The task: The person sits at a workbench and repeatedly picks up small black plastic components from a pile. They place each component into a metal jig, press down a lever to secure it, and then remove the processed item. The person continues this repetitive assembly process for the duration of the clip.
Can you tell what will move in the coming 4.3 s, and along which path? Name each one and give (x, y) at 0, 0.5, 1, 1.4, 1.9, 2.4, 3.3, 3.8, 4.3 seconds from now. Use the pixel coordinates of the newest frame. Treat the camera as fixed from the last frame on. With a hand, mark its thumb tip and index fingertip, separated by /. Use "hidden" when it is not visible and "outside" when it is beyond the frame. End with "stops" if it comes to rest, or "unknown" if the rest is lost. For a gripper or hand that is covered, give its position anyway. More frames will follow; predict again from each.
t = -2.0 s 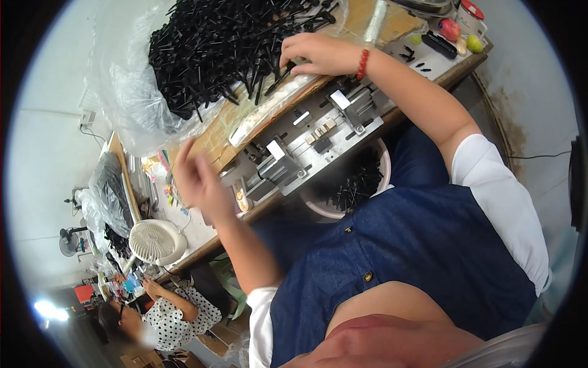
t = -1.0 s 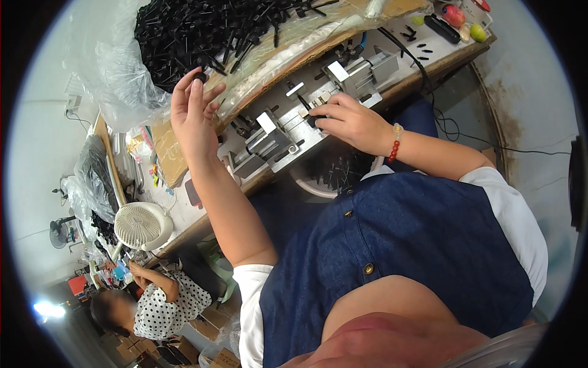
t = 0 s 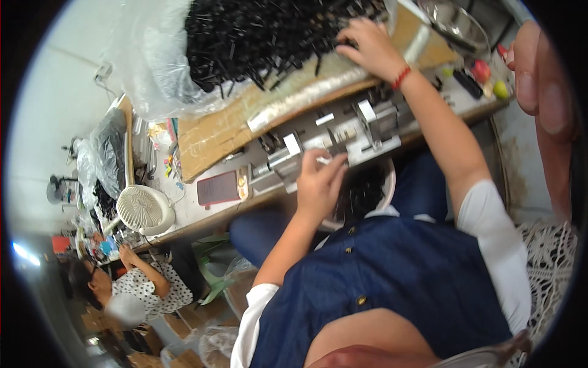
black makeup brush: (346, 42) (348, 46) (351, 104) (334, 143) (331, 137) hidden hidden hidden hidden
black makeup brush: hidden hidden hidden hidden (294, 68) (330, 146) (335, 144) hidden hidden
black makeup brush: hidden hidden hidden hidden hidden (309, 48) (348, 132) (332, 138) (342, 158)
left hand: (342, 167)/(345, 156) (344, 168)/(345, 152) (343, 165)/(342, 142) (292, 72)/(282, 69) (299, 72)/(287, 70) (334, 170)/(337, 156) (335, 158)/(336, 138) (273, 68)/(259, 68) (277, 74)/(266, 70)
right hand: (339, 50)/(341, 41) (351, 56)/(349, 44) (363, 128)/(358, 115) (351, 169)/(344, 161) (346, 165)/(341, 154) (300, 51)/(305, 43) (361, 153)/(356, 141) (351, 163)/(343, 155) (332, 47)/(320, 41)

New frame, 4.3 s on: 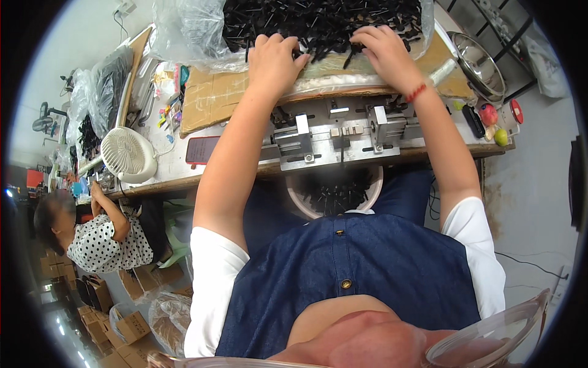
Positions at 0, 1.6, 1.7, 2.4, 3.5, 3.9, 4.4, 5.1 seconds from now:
black makeup brush: (353, 53) (337, 129) (337, 127) hidden hidden hidden hidden hidden
black makeup brush: hidden (313, 54) (312, 51) (335, 135) (339, 143) hidden hidden hidden
black makeup brush: hidden hidden hidden (362, 40) (354, 133) (338, 130) hidden hidden
black makeup brush: hidden hidden hidden hidden hidden hidden (307, 49) (287, 41)
black makeup brush: hidden hidden hidden hidden hidden hidden (366, 32) (396, 54)
left hand: (304, 56)/(294, 48) (307, 53)/(312, 46) (309, 52)/(312, 45) (342, 160)/(341, 146) (324, 133)/(332, 113) (280, 48)/(287, 35) (308, 58)/(308, 43) (284, 44)/(288, 36)
right hand: (364, 49)/(355, 39) (348, 157)/(343, 147) (348, 158)/(343, 148) (365, 41)/(366, 36) (361, 156)/(360, 143) (348, 159)/(343, 149) (373, 38)/(364, 32) (401, 43)/(395, 53)

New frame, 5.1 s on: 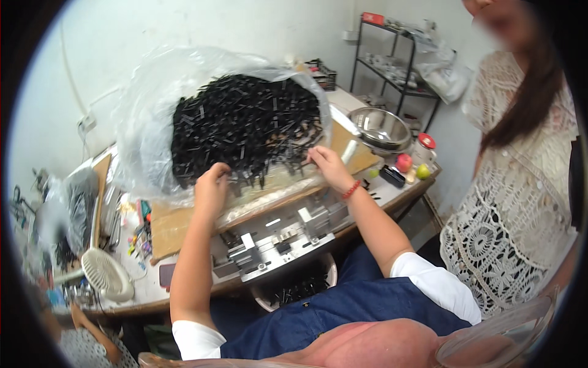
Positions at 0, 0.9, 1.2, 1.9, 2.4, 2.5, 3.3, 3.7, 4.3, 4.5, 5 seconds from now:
black makeup brush: (226, 175) (224, 182) (219, 185) (227, 181) (227, 183) (229, 182) (225, 187) (227, 185) (225, 188) (224, 184) (258, 234)
black makeup brush: (308, 160) (326, 145) (296, 194) (288, 249) (273, 236) (277, 225) (289, 167) (290, 240) (280, 237) (280, 237) hidden
left hand: (225, 178)/(226, 170) (233, 185)/(230, 174) (226, 187)/(224, 176) (234, 189)/(232, 173) (232, 189)/(231, 172) (233, 187)/(232, 171) (230, 194)/(228, 178) (230, 192)/(230, 177) (231, 193)/(230, 179) (228, 190)/(225, 176) (264, 254)/(263, 239)
right hand: (309, 150)/(308, 160) (337, 146)/(332, 145) (323, 201)/(303, 183) (292, 261)/(282, 251) (289, 249)/(275, 240) (290, 237)/(277, 226) (289, 173)/(281, 162) (300, 253)/(296, 247) (294, 256)/(289, 249) (292, 256)/(288, 249) (315, 293)/(306, 292)

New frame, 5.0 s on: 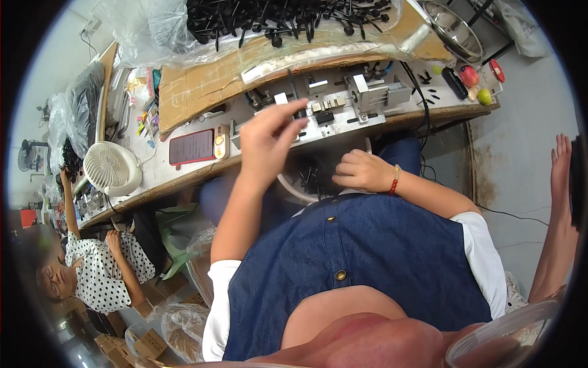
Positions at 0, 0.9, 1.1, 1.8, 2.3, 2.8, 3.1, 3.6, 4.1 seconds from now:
black makeup brush: (296, 96) (321, 106) (322, 106) hidden hidden hidden hidden hidden hidden
black makeup brush: hidden hidden (340, 12) (321, 103) (327, 123) hidden hidden hidden hidden
black makeup brush: hidden hidden hidden hidden (303, 76) (322, 108) (319, 100) hidden hidden
black makeup brush: hidden hidden hidden hidden hidden (349, 27) (354, 36) (328, 112) hidden
left hand: (300, 122)/(302, 102) (329, 129)/(330, 119) (330, 129)/(331, 115) (273, 34)/(275, 33) (310, 102)/(314, 79) (330, 131)/(330, 122) (331, 131)/(332, 115) (275, 24)/(272, 21) (268, 40)/(270, 25)
right hand: (347, 181)/(338, 178) (332, 7)/outside (343, 12)/(341, 5) (336, 129)/(329, 121) (351, 47)/(348, 33) (350, 35)/(348, 28) (362, 51)/(357, 37) (341, 134)/(335, 124) (341, 86)/(339, 71)

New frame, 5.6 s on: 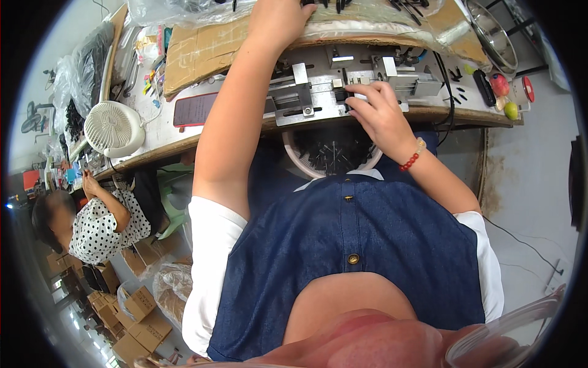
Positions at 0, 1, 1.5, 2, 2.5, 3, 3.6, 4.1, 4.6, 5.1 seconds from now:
black makeup brush: hidden outside (353, 89) (346, 95) hidden hidden hidden hidden hidden hidden
black makeup brush: hidden hidden hidden (315, 11) (344, 84) (344, 102) hidden hidden hidden hidden
black makeup brush: hidden hidden hidden hidden outside (371, 79) (343, 81) hidden hidden hidden
black makeup brush: hidden hidden hidden hidden hidden hidden outside (323, 50) (343, 86) (341, 76)
black makeup brush: hidden hidden hidden hidden hidden hidden hidden outside outside (390, 22)
left hand: (311, 7)/outside (351, 111)/(352, 99) outside (321, 36)/(320, 19) (348, 109)/(353, 98) (275, 31)/(290, 14) outside (325, 73)/(325, 67) (347, 111)/(349, 99) (345, 100)/(350, 82)
right hand: (355, 113)/(352, 103) (350, 5)/(350, 0) (359, 115)/(356, 104) (356, 80)/(356, 66) outside (377, 92)/(370, 75) (350, 113)/(348, 97) outside outside (389, 36)/(380, 17)

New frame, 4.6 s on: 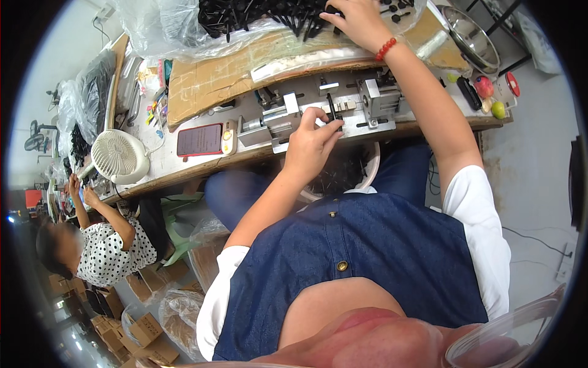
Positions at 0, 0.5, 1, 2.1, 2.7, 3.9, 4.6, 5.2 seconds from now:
black makeup brush: (332, 11) (367, 46) (333, 105) hidden hidden hidden hidden hidden
black makeup brush: hidden hidden hidden (345, 108) (332, 108) hidden hidden hidden
black makeup brush: hidden hidden hidden (258, 30) (290, 73) hidden hidden hidden
black makeup brush: hidden hidden hidden hidden hidden (287, 32) (334, 114) (334, 127)
black makeup brush: hidden hidden hidden hidden hidden (362, 27) (365, 25) (356, 118)
left hand: (338, 134)/(338, 123) (335, 124)/(337, 107) (344, 29)/(334, 23) (264, 35)/(265, 29) (302, 102)/(303, 83) (294, 35)/(278, 33) (337, 137)/(340, 125) (319, 61)/(315, 53)
right hand: (327, 13)/(333, 6) (367, 60)/(358, 44) (342, 134)/(337, 122) (355, 104)/(351, 91) (346, 129)/(339, 116) (346, 134)/(340, 124) (376, 27)/(372, 18) (365, 129)/(360, 117)

